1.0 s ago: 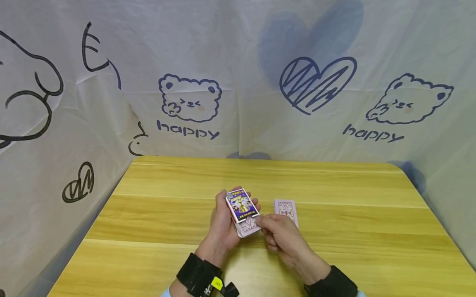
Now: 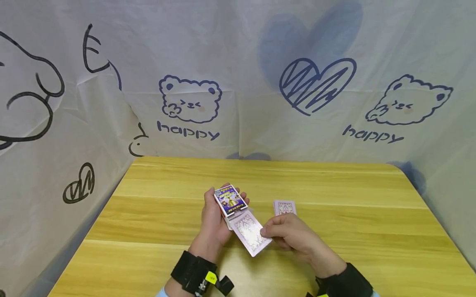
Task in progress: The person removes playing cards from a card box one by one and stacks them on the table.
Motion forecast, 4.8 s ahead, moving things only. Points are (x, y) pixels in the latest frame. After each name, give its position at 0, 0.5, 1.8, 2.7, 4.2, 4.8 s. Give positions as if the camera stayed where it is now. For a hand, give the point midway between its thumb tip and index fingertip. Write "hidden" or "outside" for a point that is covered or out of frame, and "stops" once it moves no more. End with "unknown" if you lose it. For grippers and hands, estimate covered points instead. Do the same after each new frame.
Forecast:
purple card box: (231, 201) (223, 199) (208, 195) (210, 196) (234, 204) (239, 205)
red-backed playing card: (250, 233) (273, 202) (286, 211) (285, 214) hidden (283, 213)
left hand: (220, 184) (212, 183) (195, 181) (197, 182) (222, 187) (227, 187)
right hand: (259, 230) (280, 204) (291, 213) (292, 219) (257, 209) (252, 215)

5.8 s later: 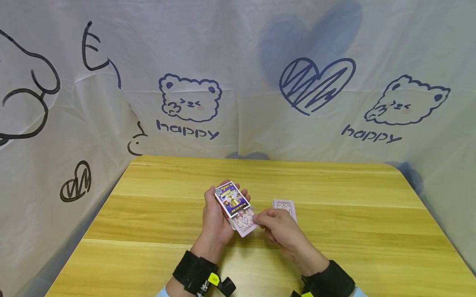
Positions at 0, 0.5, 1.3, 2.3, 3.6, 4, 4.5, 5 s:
purple card box: (232, 200) (234, 201) (221, 197) (223, 197) (224, 197) (224, 197) (233, 202) (238, 203)
red-backed playing card: (243, 220) (246, 226) (279, 201) (287, 210) stops
left hand: (221, 181) (224, 181) (210, 181) (213, 181) (214, 180) (215, 181) (222, 184) (226, 184)
right hand: (252, 218) (253, 221) (285, 200) (291, 211) (290, 217) (290, 214) (262, 208) (251, 216)

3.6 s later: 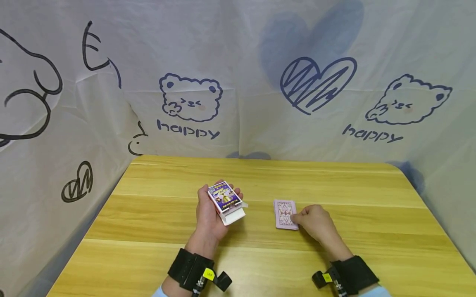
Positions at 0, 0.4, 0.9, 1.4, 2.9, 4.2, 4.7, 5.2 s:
purple card box: (225, 197) (224, 197) (233, 202) (239, 203) (239, 203) (224, 198) stops
red-backed playing card: hidden hidden hidden (247, 219) hidden (278, 205) (291, 208) (289, 211)
left hand: (215, 180) (215, 181) (222, 184) (227, 184) (228, 184) (214, 181) stops
right hand: (291, 217) (291, 214) (263, 208) (252, 216) unknown

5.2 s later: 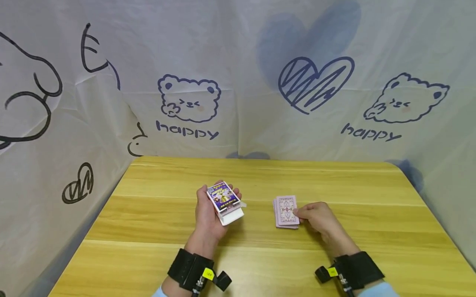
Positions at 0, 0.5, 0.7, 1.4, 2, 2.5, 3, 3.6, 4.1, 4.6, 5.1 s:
purple card box: (223, 197) (225, 198) (225, 199) (225, 198) (224, 198) (237, 204) (237, 203) (241, 204) (241, 204) (241, 204) (237, 202)
left hand: (214, 181) (216, 181) (216, 181) (216, 181) (216, 181) (226, 185) stops
right hand: (291, 210) (290, 212) (291, 213) (293, 215) (294, 211) (265, 207) (250, 216) stops

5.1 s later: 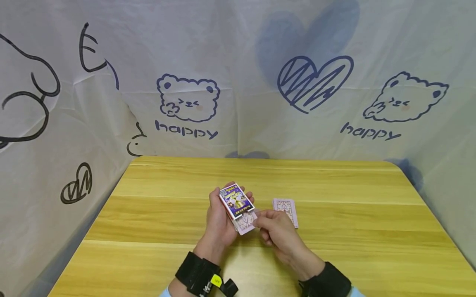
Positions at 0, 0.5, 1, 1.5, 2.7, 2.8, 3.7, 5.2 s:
purple card box: (237, 201) (238, 203) (232, 199) (223, 196) (222, 196) (222, 197) (224, 197) (235, 201)
red-backed playing card: (245, 220) (247, 224) (247, 226) (261, 213) (289, 208) (287, 209) (285, 213) (284, 205)
red-backed playing card: hidden hidden hidden (231, 209) (225, 205) (225, 205) (227, 205) (242, 215)
left hand: (226, 183) (228, 183) (221, 182) (212, 183) (212, 187) (213, 186) (214, 186) (223, 184)
right hand: (250, 218) (252, 218) (255, 222) (268, 213) (292, 209) (292, 210) (291, 216) (251, 213)

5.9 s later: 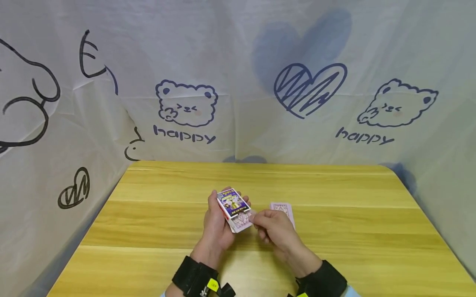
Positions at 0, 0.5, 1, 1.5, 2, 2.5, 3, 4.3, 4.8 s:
red-backed playing card: (241, 220) (244, 225) (245, 230) (263, 218) (279, 209) (285, 211) stops
right hand: (249, 217) (249, 216) (250, 223) (266, 213) (284, 205) (289, 208) (286, 212) (286, 210) (262, 209)

